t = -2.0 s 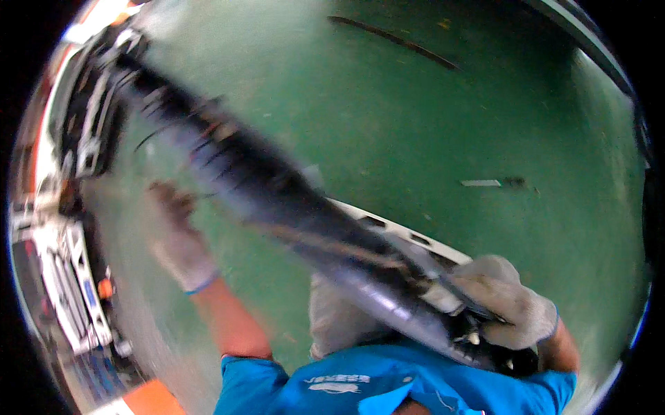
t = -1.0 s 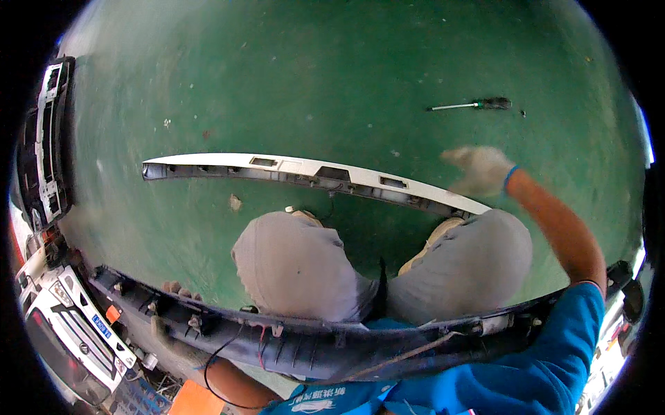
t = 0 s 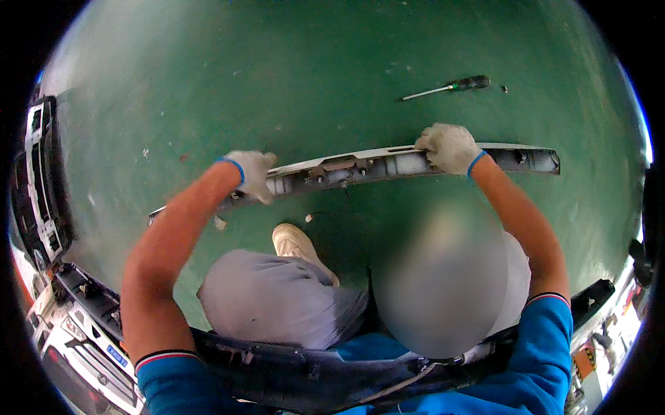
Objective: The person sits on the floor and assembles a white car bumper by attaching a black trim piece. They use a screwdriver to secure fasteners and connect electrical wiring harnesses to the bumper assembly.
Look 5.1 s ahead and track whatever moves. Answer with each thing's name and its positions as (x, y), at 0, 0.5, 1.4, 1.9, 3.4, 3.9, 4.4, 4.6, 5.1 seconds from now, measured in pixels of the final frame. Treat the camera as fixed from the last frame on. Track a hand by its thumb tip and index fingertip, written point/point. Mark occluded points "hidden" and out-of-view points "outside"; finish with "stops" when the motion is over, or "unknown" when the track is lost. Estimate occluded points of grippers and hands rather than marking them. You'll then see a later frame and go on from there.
long white bumper trim piece: (343, 169) (354, 173) (358, 134) (358, 134) (361, 131) stops
green and black handled screwdriver: (450, 87) (451, 91) (446, 93) (425, 96) (402, 78) (386, 87) (373, 70) (386, 76) (397, 73)
left hand: (265, 197)/(265, 162) (294, 166)/(291, 162) (313, 138)/(303, 139) (311, 138)/(300, 139) (310, 136)/(299, 137) (309, 142)/(302, 142) stops
right hand: (430, 155)/(422, 149) (466, 97)/(458, 79) (492, 109)/(487, 95) (471, 110)/(466, 96) (445, 96)/(451, 97) (447, 125)/(440, 114) (432, 108)/(434, 105) (442, 121)/(439, 119) (458, 112)/(449, 109)

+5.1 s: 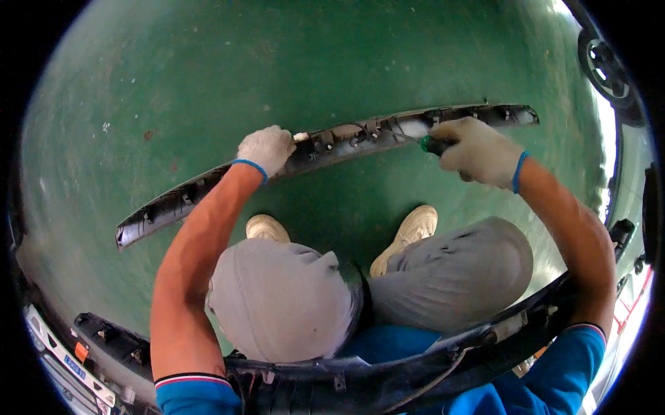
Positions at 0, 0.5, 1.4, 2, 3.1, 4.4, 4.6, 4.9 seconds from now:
green and black handled screwdriver: (423, 142) (413, 126) (414, 130) (418, 120) (420, 120) (423, 120) (419, 123) (417, 124)
right hand: (451, 159)/(441, 149) (435, 139)/(439, 117) (439, 143)/(431, 129) (441, 123)/(436, 102) (447, 120)/(438, 97) (458, 120)/(446, 96) (449, 124)/(440, 102) (444, 122)/(436, 100)

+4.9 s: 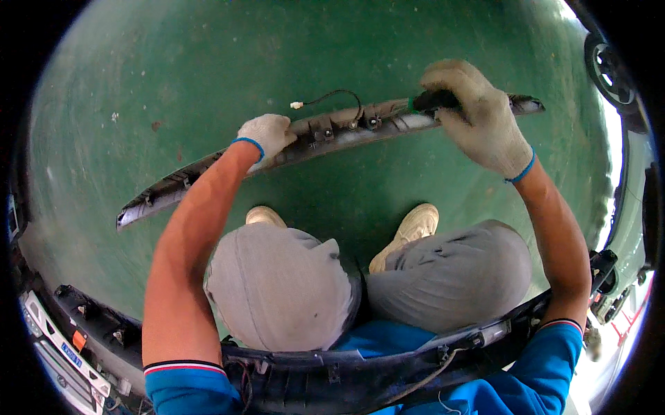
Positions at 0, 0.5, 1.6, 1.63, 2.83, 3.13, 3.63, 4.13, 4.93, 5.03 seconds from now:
long white bumper trim piece: (345, 128) (343, 127) (337, 131) (336, 132) (334, 133) (335, 132) (333, 135) (333, 140) (337, 148) (322, 150)
green and black handled screwdriver: (412, 105) (418, 98) (350, 113) (346, 114) (333, 94) (322, 121) (304, 113) (295, 90) (263, 136) (251, 133)
left hand: (292, 135)/(280, 135) (291, 136)/(280, 136) (293, 138)/(282, 135) (294, 138)/(282, 135) (294, 138)/(284, 134) (295, 136)/(288, 135) (292, 135)/(286, 133) (293, 138)/(288, 136) (286, 148)/(282, 141) (286, 146)/(283, 139)
right hand: (440, 103)/(431, 80) (442, 97)/(433, 72) (381, 110)/(371, 86) (376, 111)/(366, 88) (329, 108)/(340, 82) (329, 123)/(332, 102) (277, 101)/(281, 92) (281, 116)/(273, 107) (240, 162)/(242, 154) (246, 156)/(249, 141)

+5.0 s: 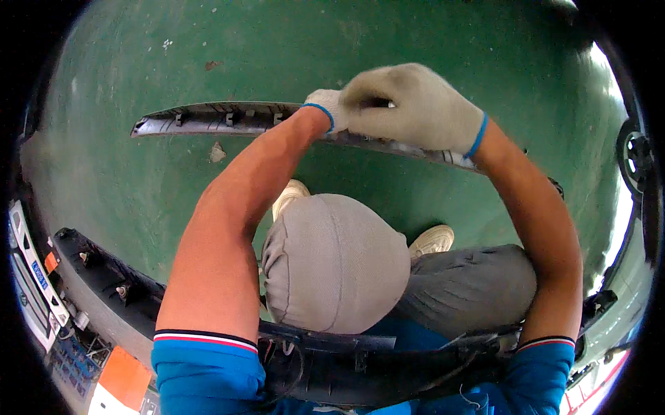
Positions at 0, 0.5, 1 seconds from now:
green and black handled screwdriver: (376, 104) (399, 111) (404, 121)
right hand: (366, 124)/(364, 109) (401, 121)/(397, 105) (415, 133)/(413, 116)

